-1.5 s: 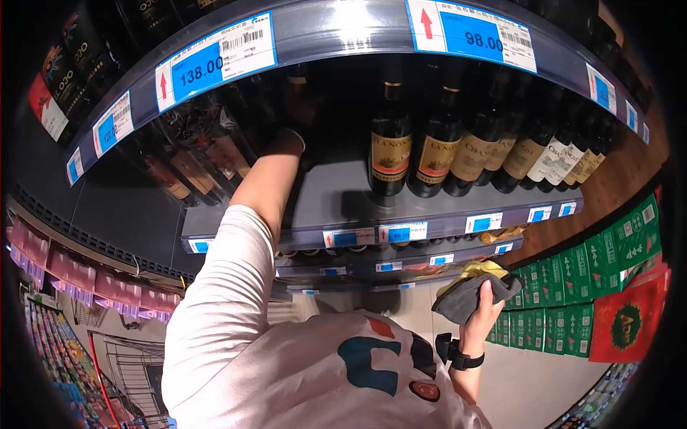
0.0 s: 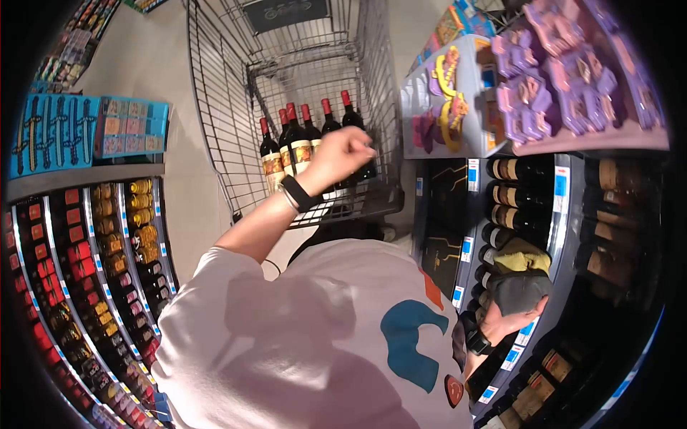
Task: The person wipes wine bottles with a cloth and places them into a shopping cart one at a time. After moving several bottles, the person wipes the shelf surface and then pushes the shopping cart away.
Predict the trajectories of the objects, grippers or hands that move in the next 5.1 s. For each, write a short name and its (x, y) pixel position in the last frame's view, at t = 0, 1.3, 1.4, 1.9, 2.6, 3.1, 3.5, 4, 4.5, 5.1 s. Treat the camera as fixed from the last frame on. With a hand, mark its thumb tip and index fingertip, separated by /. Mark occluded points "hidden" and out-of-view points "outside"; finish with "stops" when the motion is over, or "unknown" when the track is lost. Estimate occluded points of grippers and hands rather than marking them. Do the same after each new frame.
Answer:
yellow and gray cloth: (520, 279) (548, 230) (554, 259) (582, 325) (522, 338) (516, 337) (497, 338) (510, 363) (500, 384) (491, 396)
red-capped wine bottle: (298, 145) (467, 157) (524, 220) (530, 324) (596, 351) (597, 340) (571, 360) (598, 351) (587, 361) (594, 343)
left hand: (367, 154)/(366, 143) (444, 208)/(457, 138) (483, 248)/(506, 192) (484, 344)/(529, 309) (550, 371)/(605, 317) (553, 357)/(613, 307) (534, 375)/(587, 329) (568, 366)/(590, 348) (567, 362)/(589, 350) (587, 348)/(605, 337)
right hand: (545, 299)/(541, 277) (487, 272)/(522, 224) (515, 245)/(590, 268) (577, 344)/(596, 306) (535, 327)/(537, 302) (534, 339)/(539, 305) (513, 328)/(526, 313) (512, 360)/(516, 351) (504, 376)/(507, 373) (496, 387)/(496, 388)

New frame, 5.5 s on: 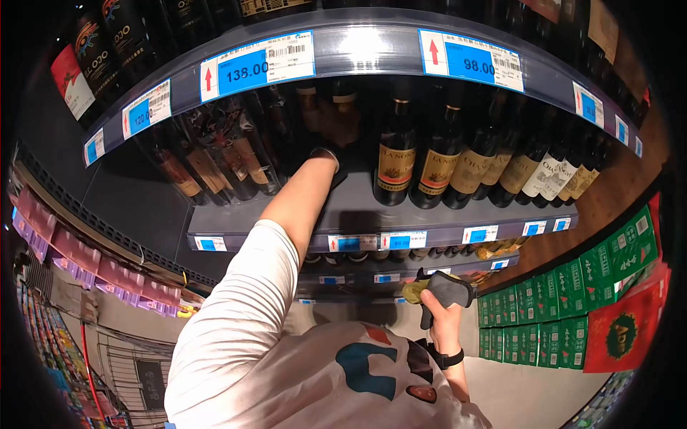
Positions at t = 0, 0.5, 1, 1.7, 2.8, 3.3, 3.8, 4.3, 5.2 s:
yellow and gray cloth: (440, 292) (397, 288) (258, 316) (242, 329) (239, 356) (234, 358) (235, 358) (226, 356) (214, 275)
red-capped wine bottle: (247, 428) (247, 428) (247, 428) (247, 428) (248, 423) (253, 423) (256, 424) (248, 427) outside
left hand: (365, 102)/(336, 84) (352, 179)/(327, 150) (195, 379)/(188, 373) (260, 404)/(267, 413) (241, 415)/(243, 424) (250, 418)/outside (249, 417)/(255, 428) (247, 420)/outside (187, 426)/outside
right hand: (423, 293)/(428, 291) (403, 293)/(398, 274) (263, 314)/(253, 304) (245, 331)/(244, 323) (241, 352)/(238, 348) (232, 354)/(233, 350) (236, 353)/(236, 349) (231, 356)/(227, 347) (234, 282)/(219, 270)

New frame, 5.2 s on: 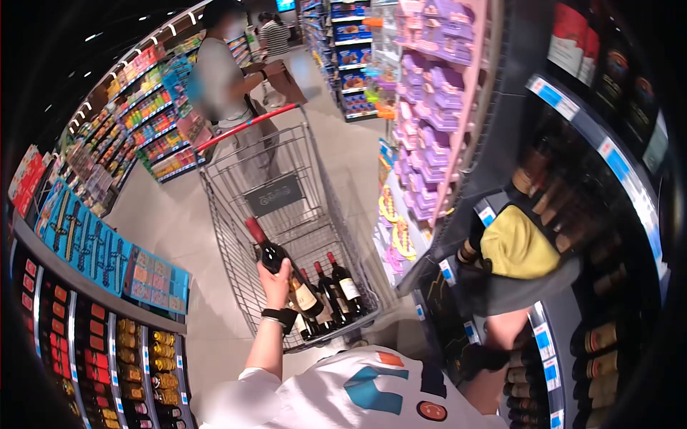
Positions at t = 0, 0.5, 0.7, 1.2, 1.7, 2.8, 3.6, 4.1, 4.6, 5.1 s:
yellow and gray cloth: (520, 261) (478, 256) (462, 279) (542, 312) (536, 304) (531, 361) (541, 395) (539, 392) (508, 326) (460, 303)
red-capped wine bottle: (279, 266) (420, 268) (464, 284) (522, 293) (544, 268) (590, 281) (597, 256) (601, 252) (598, 258) (598, 258)
red-capped wine bottle: (305, 297) (305, 297) (305, 297) (305, 297) (305, 297) (305, 297) (305, 297) (305, 297) (305, 297) (296, 308)
left hand: (287, 259)/(274, 256) (421, 236)/(438, 236) (474, 286)/(489, 255) (506, 320)/(514, 313) (535, 323)/(553, 287) (585, 328)/(595, 305) (606, 270)/(606, 254) (598, 271)/(601, 250) (397, 289)/(398, 281) (309, 311)/(295, 318)
right hand: (533, 284)/(518, 260) (500, 268)/(484, 231) (487, 281)/(496, 242) (549, 291)/(563, 279) (528, 312)/(550, 295) (536, 356)/(539, 348) (550, 394)/(551, 390) (545, 396)/(552, 387) (506, 333)/(517, 317) (453, 321)/(473, 305)

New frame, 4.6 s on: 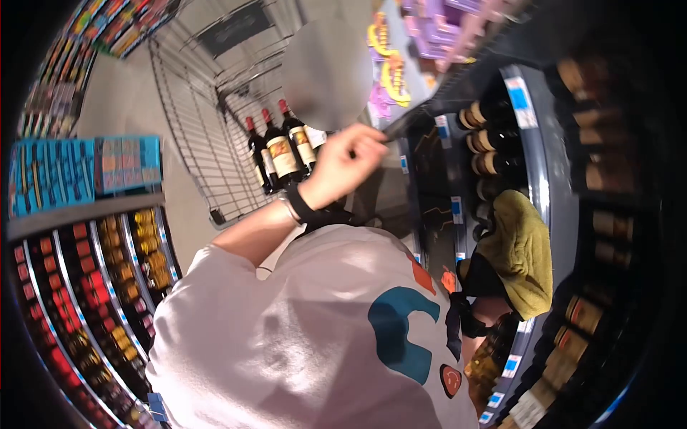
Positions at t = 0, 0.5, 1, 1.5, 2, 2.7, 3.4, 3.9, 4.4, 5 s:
yellow and gray cloth: (513, 255) (463, 193) (426, 173) (410, 134) (467, 114) (604, 218) (480, 215) (498, 244) (526, 298) (507, 359)
red-capped wine bottle: (259, 156) (261, 154) (257, 153) (234, 107) (451, 94) (524, 254) hidden (623, 124) (632, 302) (609, 303)
left hand: (379, 153)/(381, 142) (277, 159)/(262, 167) (269, 157)/(265, 160) (252, 117)/(246, 112) (398, 177)/(407, 102) (446, 280)/(491, 251) (564, 224)/(580, 86) (561, 237)/(575, 132) (575, 308)/(596, 282) (584, 299)/(602, 281)
right hand: (510, 268)/(525, 247) (449, 218)/(479, 205) (415, 205)/(437, 185) (398, 161)/(414, 134) (461, 104)/(468, 79) (632, 229)/(638, 201) (491, 182)/(505, 150) (520, 225)/(529, 189) (524, 294)/(540, 290) (515, 359)/(518, 354)

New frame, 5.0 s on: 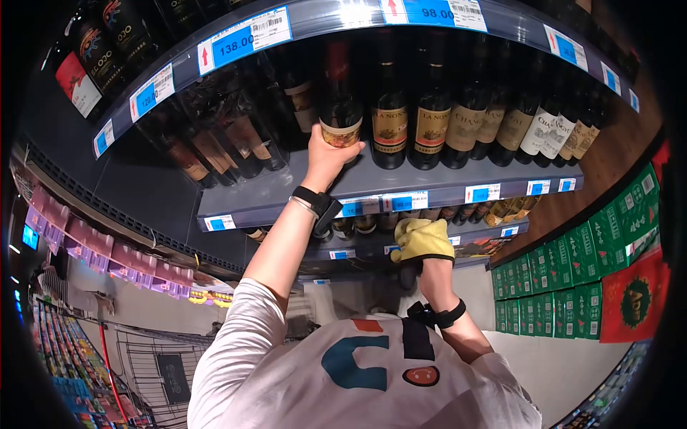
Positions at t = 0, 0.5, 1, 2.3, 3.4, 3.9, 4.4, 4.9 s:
yellow and gray cloth: (421, 246) (422, 239) (418, 250) (238, 331) (230, 336) (197, 373) (208, 297) (269, 302)
red-capped wine bottle: (340, 116) (336, 101) (338, 100) (340, 109) stops
red-capped wine bottle: hidden hidden hidden (267, 390) (246, 401) (174, 377) (226, 337) (210, 264)
left hand: (361, 142)/(338, 123) (359, 118)/(345, 101) (361, 117)/(342, 106) (265, 383)/(277, 385) (256, 393)/(256, 393) (209, 378)/(193, 377) (269, 360)/(241, 331) (246, 295)/(234, 269)
right hand: (421, 235)/(418, 229) (423, 227)/(419, 222) (408, 254)/(408, 247) (248, 344)/(243, 329) (238, 348)/(229, 328) (193, 379)/(179, 356) (200, 295)/(188, 285) (246, 294)/(239, 264)

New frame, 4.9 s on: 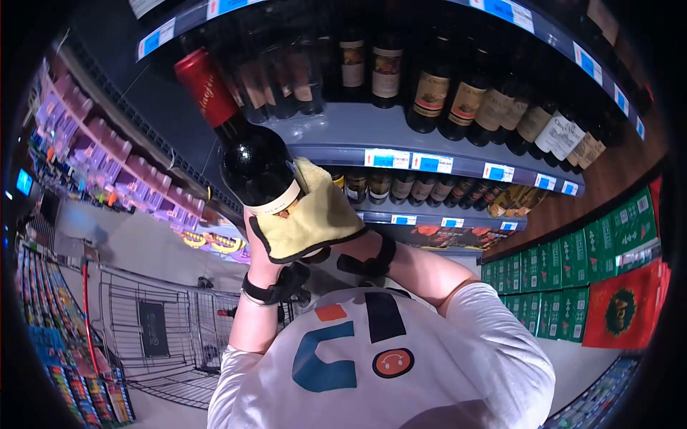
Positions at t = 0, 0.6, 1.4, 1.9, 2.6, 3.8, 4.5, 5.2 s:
yellow and gray cloth: (311, 218) (379, 187) (427, 162) (427, 162) (342, 185) (213, 276) (249, 209) (369, 214)
red-capped wine bottle: (258, 166) (312, 143) (351, 71) (344, 67) (335, 85) stops
red-capped wine bottle: (238, 345) (238, 345) (238, 345) (238, 345) (238, 345) (199, 348) (269, 241) (312, 161)
left hand: (278, 215)/(267, 191) (366, 166)/(339, 118) (369, 103)/(351, 77) (361, 84)/(348, 75) (232, 269)/(224, 263) (215, 350)/(212, 342) (285, 303)/(261, 252) (333, 233)/(294, 178)
right hand: (290, 204)/(286, 174) (367, 199)/(362, 179) (429, 156)/(432, 150) (432, 153)/(429, 148) (338, 187)/(334, 168) (217, 288)/(195, 261) (235, 182)/(229, 160) (339, 213)/(333, 203)

